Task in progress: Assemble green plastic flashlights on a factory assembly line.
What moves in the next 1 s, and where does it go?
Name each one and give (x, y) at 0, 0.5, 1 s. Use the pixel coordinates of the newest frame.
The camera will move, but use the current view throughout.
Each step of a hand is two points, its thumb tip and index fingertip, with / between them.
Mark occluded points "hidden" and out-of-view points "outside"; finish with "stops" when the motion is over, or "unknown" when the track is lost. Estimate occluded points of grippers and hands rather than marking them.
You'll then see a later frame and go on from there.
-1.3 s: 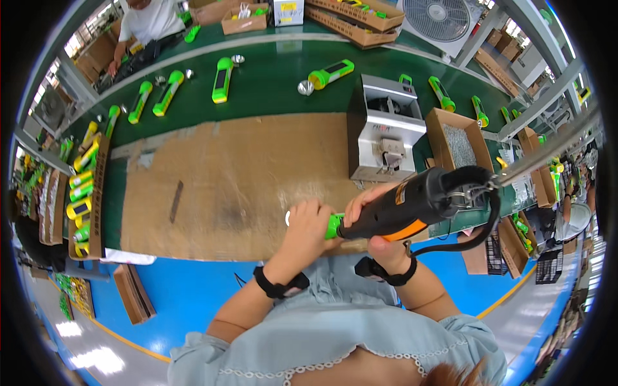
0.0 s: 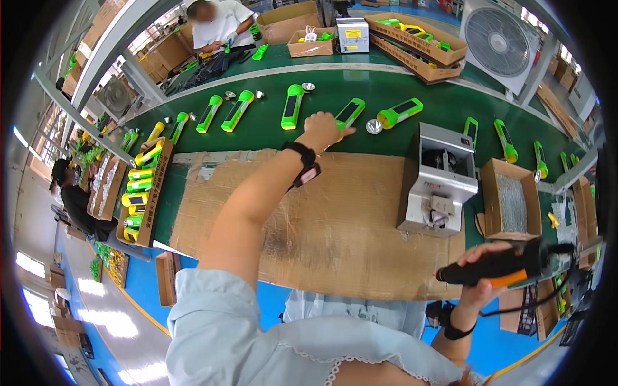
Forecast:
black and orange electric screwdriver: (497, 266) (512, 289) (503, 272)
green plastic flashlight: (292, 106) (253, 106) (269, 161)
green plastic flashlight: (238, 111) (237, 105) (237, 158)
left hand: (348, 132)/(326, 123) (255, 124)/(237, 117) (266, 186)/(249, 172)
right hand: (482, 285)/(494, 243) (511, 298)/(523, 271) (493, 292)/(507, 247)

